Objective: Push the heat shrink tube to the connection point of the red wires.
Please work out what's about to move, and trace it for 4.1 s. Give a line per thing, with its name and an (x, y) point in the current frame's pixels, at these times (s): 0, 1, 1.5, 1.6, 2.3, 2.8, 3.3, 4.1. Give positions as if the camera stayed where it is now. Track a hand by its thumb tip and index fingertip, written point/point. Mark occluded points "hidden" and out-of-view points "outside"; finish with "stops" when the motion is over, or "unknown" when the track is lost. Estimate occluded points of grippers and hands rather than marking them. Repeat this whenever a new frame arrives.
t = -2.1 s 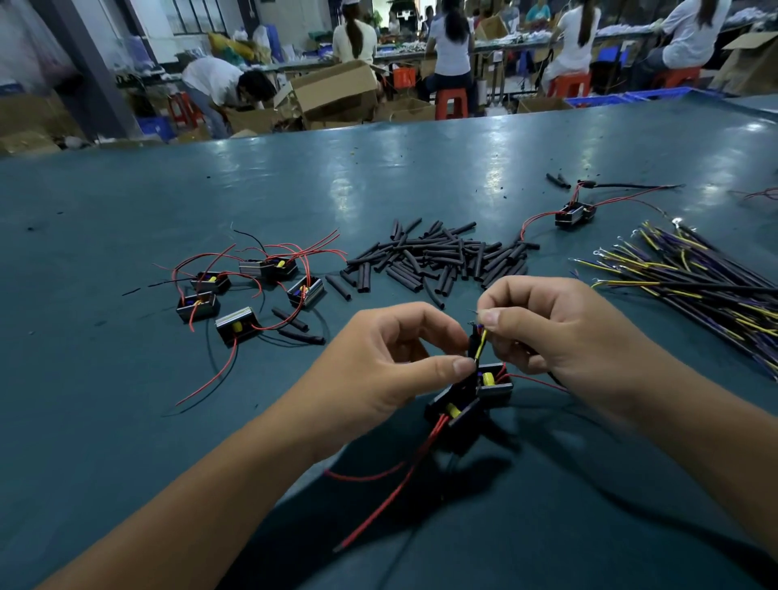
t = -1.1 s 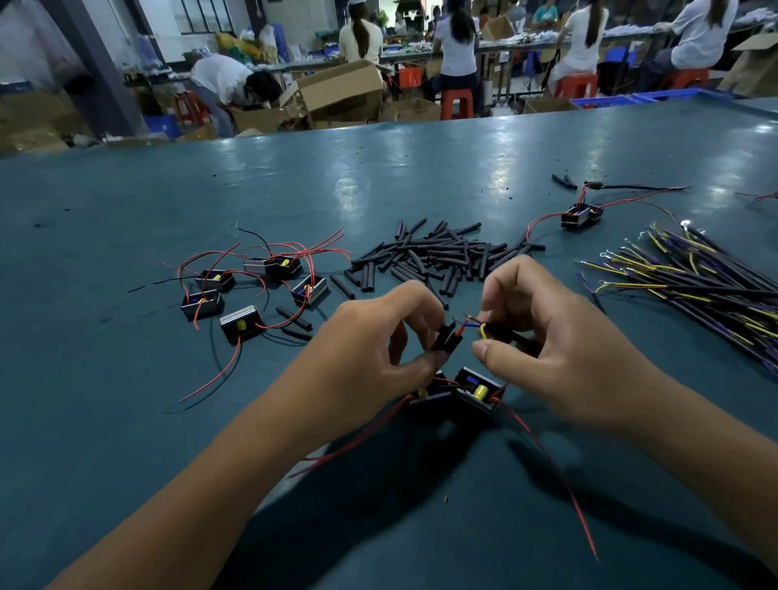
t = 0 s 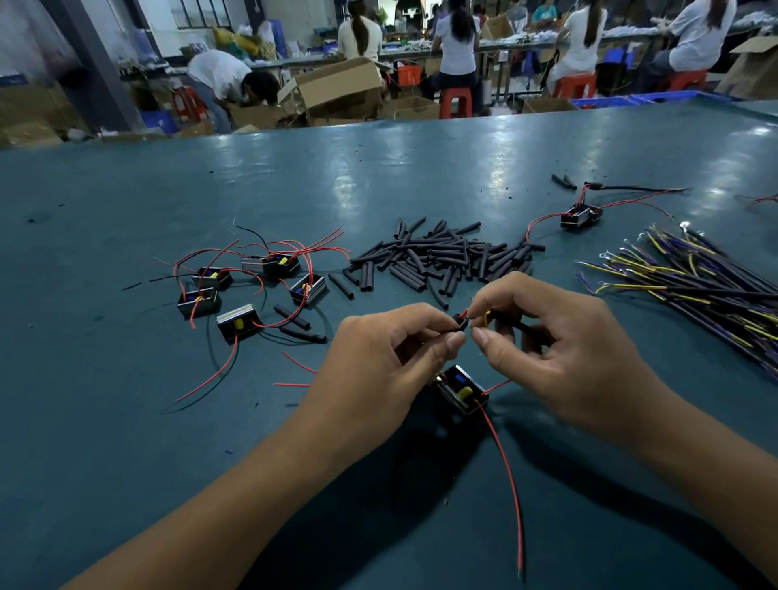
left hand: (458, 341)/(460, 342) (462, 355)/(461, 356) (464, 372)/(463, 369) (467, 372)/(465, 369) (469, 380)/(466, 374) (471, 378)/(465, 372) (466, 377)/(461, 364) (469, 357)/(461, 346)
right hand: (475, 336)/(472, 325) (476, 346)/(479, 349) (480, 352)/(481, 369) (484, 352)/(482, 371) (475, 375)/(490, 382) (479, 375)/(491, 382) (472, 357)/(492, 370) (486, 345)/(494, 324)

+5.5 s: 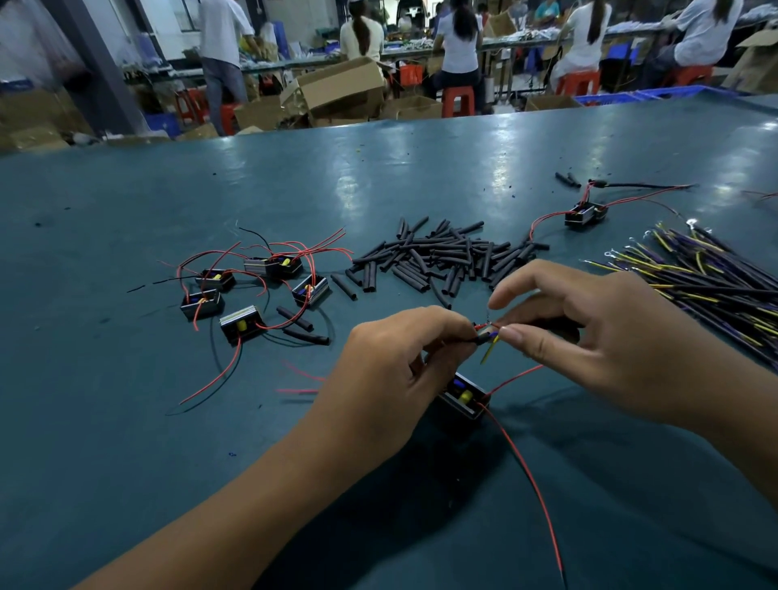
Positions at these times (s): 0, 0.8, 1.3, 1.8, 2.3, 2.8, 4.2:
left hand: (464, 344)/(468, 332) (469, 347)/(466, 323) (436, 322)/(454, 306) (452, 347)/(466, 338) (450, 345)/(465, 341) (459, 346)/(471, 335) (470, 339)/(472, 331)
right hand: (498, 334)/(500, 311) (509, 330)/(511, 336) (493, 342)/(516, 342) (495, 329)/(498, 325) (495, 332)/(494, 335) (499, 330)/(500, 345) (498, 325)/(503, 329)

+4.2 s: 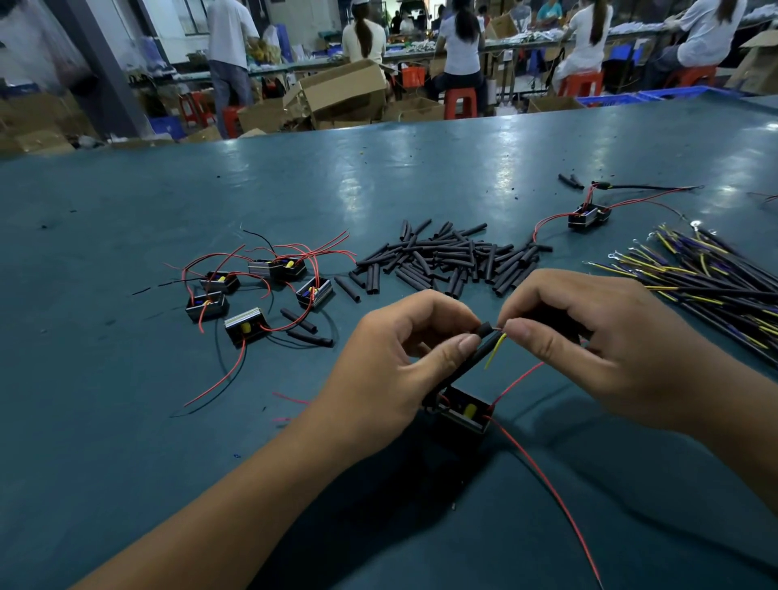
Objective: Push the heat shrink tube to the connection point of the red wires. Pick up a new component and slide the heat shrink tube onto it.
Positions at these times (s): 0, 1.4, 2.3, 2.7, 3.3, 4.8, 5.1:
wired module pair with sleeved black cable: (462, 403) (458, 423) (462, 425) (464, 427) (541, 224) (582, 204) (582, 204)
black module with red and black wires: (246, 326) (246, 326) (246, 326) (246, 326) (246, 326) (245, 327) (215, 260)
left hand: (474, 341)/(477, 333) (458, 333)/(460, 344) (466, 339)/(485, 304) (482, 346)/(468, 335) (431, 294)/(418, 258) (260, 330)/(246, 325) (219, 230)/(226, 247)
right hand: (503, 327)/(508, 330) (514, 292)/(517, 282) (484, 308)/(479, 321) (474, 318)/(475, 328) (573, 110)/(569, 126) (420, 336)/(412, 321) (416, 340)/(410, 326)

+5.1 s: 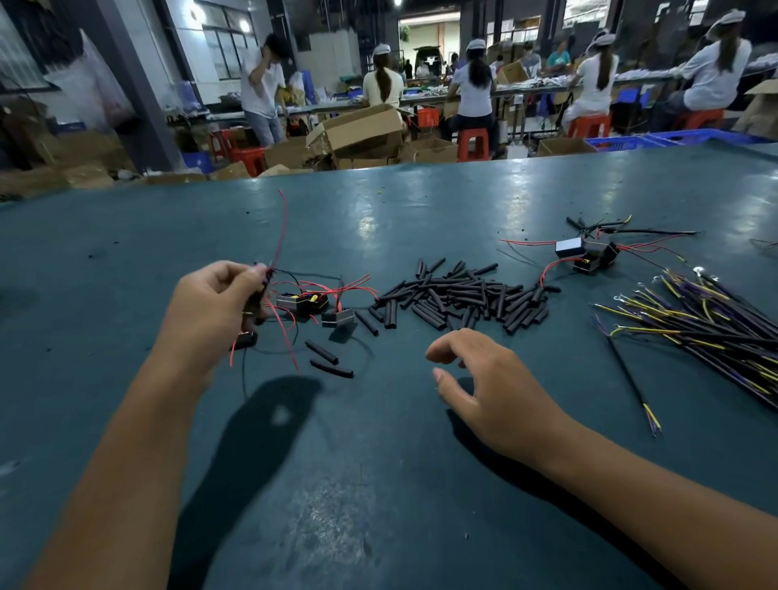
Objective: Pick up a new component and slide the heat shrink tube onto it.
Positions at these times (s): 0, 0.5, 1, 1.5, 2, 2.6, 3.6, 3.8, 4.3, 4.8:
black module with red and black wires: (257, 296) (392, 371) (385, 386) (365, 393) (382, 405) hidden hidden hidden (422, 420) (420, 427)
black module with red and black wires: (339, 324) (428, 386) (496, 360) (526, 401) (525, 415) (531, 424) (555, 449) (548, 452) (539, 440) (533, 443)
left hand: (261, 268)/(265, 284) (402, 349)/(439, 330) (395, 372)/(408, 374) (380, 356)/(386, 353) (434, 360)/(430, 378) (446, 371)/(444, 379) (460, 372)/(452, 369) (460, 372)/(455, 377) (461, 365)/(464, 386) (470, 373)/(465, 386)
right hand: (432, 372)/(427, 359) (406, 403)/(403, 323) (467, 384)/(468, 349) (500, 412)/(485, 389) (485, 376)/(490, 388) (491, 366)/(498, 380) (504, 385)/(511, 395) (498, 378)/(505, 389) (486, 367)/(485, 374) (471, 381)/(481, 390)

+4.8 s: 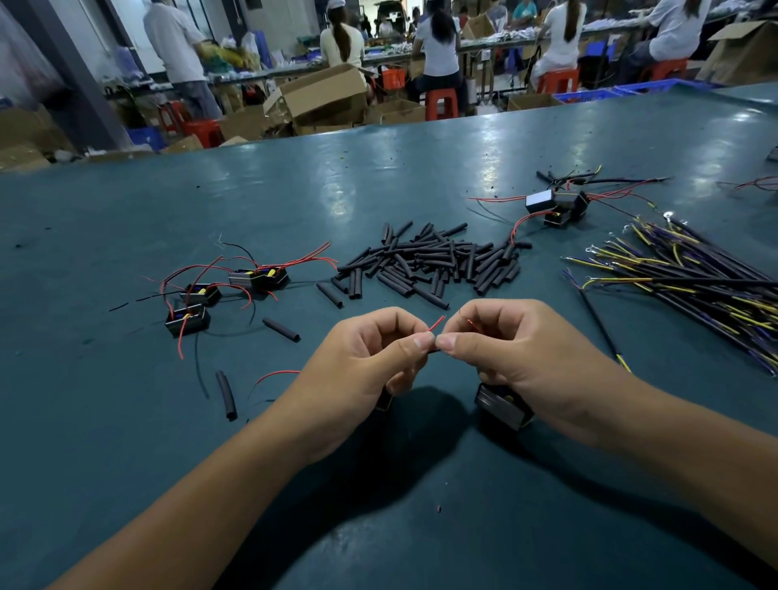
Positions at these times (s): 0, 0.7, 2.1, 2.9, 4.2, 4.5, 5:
black module with red and black wires: (383, 400) (378, 405) (380, 395) (376, 417) stops
left hand: (434, 338)/(430, 352) (429, 347)/(432, 358) (427, 336)/(435, 345) (429, 348)/(437, 358) (436, 355)/(430, 358) (427, 344)/(427, 346) (431, 342)/(429, 350)
right hand: (436, 346)/(448, 355) (449, 334)/(457, 348) (448, 323)/(440, 332) (442, 334)/(449, 348) (438, 336)/(443, 341) (442, 336)/(440, 341) (452, 340)/(432, 344)

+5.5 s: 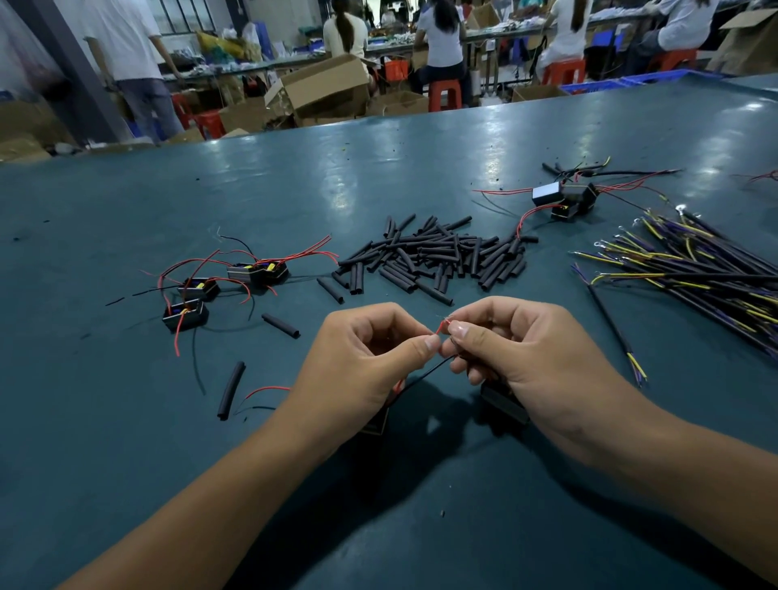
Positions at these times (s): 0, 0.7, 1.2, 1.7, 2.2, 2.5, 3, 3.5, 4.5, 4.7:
black module with red and black wires: (376, 421) (379, 424) (348, 447) (342, 430) (344, 432) (343, 434) (342, 434) (340, 429) (340, 436) (340, 438)
black module with red and black wires: (504, 403) (493, 390) hidden hidden hidden hidden hidden hidden hidden hidden
left hand: (434, 339)/(430, 352) (429, 325)/(432, 317) (416, 343)/(403, 376) (410, 356)/(431, 340) (419, 351)/(425, 344) (422, 351)/(417, 355) (419, 356)/(408, 378) (417, 354)/(416, 344) (406, 358)/(419, 340) (421, 367)/(421, 351)
right hand: (449, 328)/(444, 334) (437, 335)/(444, 345) (423, 366)/(435, 379) (434, 363)/(440, 368) (432, 370)/(435, 374) (429, 377)/(436, 380) (420, 373)/(429, 379) (429, 370)/(435, 374) (430, 375)/(437, 379) (429, 375)/(436, 382)

